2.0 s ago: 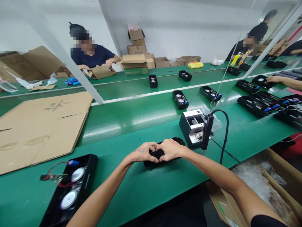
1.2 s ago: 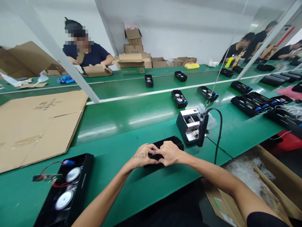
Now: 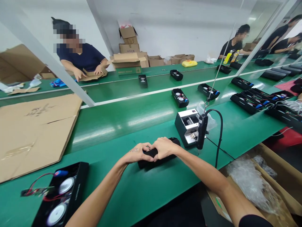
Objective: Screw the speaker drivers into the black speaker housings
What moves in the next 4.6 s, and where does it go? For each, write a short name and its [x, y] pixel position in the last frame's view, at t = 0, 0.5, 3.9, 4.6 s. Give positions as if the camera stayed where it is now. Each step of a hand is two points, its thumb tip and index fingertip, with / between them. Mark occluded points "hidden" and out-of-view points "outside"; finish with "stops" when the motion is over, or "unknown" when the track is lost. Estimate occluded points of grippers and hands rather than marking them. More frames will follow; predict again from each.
black speaker housing with two drivers: [159, 153] [162, 163] [164, 160] [162, 163]
black corded electric screwdriver: [202, 132] [202, 132] [194, 158] [213, 135]
left hand: [154, 159]/[149, 160] [155, 175]/[157, 176] [162, 171]/[164, 172] [173, 172]/[171, 165]
right hand: [153, 161]/[152, 153] [203, 135]/[207, 129] [171, 159]/[176, 146] [197, 137]/[201, 130]

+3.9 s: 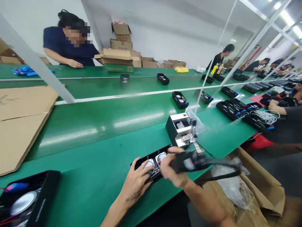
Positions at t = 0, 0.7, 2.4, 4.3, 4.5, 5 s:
black speaker housing with two drivers: [153, 165] [153, 168] [152, 166] [141, 111] [150, 111] [150, 111]
black speaker housing with two drivers: [26, 202] [26, 202] [26, 202] [26, 202] [26, 202] outside
black corded electric screwdriver: [185, 163] [203, 139] [197, 150] [191, 138] stops
left hand: [151, 176]/[152, 178] [162, 177]/[161, 170] [152, 176]/[154, 167] [142, 124]/[142, 119] [105, 163]/[106, 157] outside/[44, 225]
right hand: [162, 164]/[167, 150] [188, 141]/[192, 135] [180, 150]/[183, 146] unknown

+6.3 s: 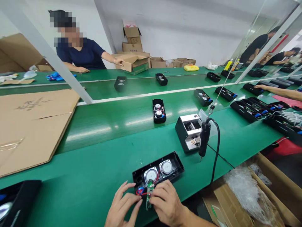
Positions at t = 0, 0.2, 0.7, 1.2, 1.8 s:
black speaker housing with two drivers: [158, 173] [158, 173] [158, 173] [158, 173] [159, 164]
left hand: [138, 199]/[142, 200] [135, 200]/[140, 200] [151, 190]/[152, 184] [155, 193]/[157, 183] [153, 178]/[150, 174]
right hand: [154, 201]/[149, 205] [156, 197]/[151, 201] [162, 186]/[159, 191] [165, 190]/[158, 190] [154, 176]/[152, 172]

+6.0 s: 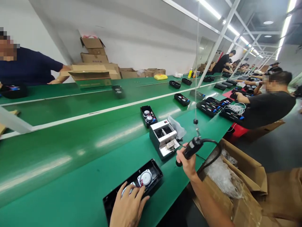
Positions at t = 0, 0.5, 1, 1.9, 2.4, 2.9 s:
black corded electric screwdriver: [190, 150] [174, 137] [174, 135] [174, 133] [177, 163] [170, 167]
right hand: [179, 149]/[184, 145] [166, 141]/[171, 140] unknown

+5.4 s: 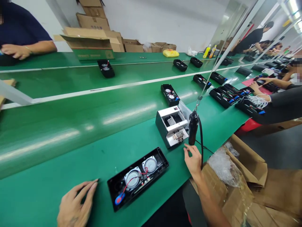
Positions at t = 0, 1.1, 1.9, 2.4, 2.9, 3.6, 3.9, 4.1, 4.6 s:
black speaker housing with two drivers: [138, 177] [109, 201] [103, 82] [105, 86] [115, 86] stops
black speaker housing with two drivers: hidden hidden hidden hidden outside outside [83, 211] [117, 196] [135, 186]
right hand: [185, 149]/[182, 147] [125, 179]/[113, 161] [138, 138]/[133, 135] [139, 142]/[135, 136] [141, 145]/[140, 137] [128, 175]/[129, 153] [118, 204]/[114, 175] [147, 188]/[130, 162] [147, 213]/[147, 200]

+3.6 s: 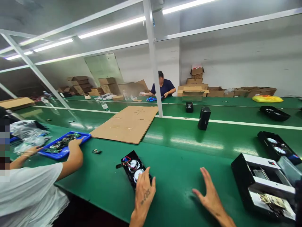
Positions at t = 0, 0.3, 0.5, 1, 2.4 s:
black speaker housing with two drivers: [136, 171] [173, 180] [192, 190] [201, 199] [203, 195]
left hand: [152, 177]/[150, 167] [189, 198]/[194, 184] [174, 181]/[177, 176] [184, 184]/[186, 181] [192, 207]/[199, 208]
right hand: [195, 186]/[202, 169] [184, 201]/[189, 175] [210, 216]/[202, 176] outside/[217, 219] [207, 216]/[202, 215]

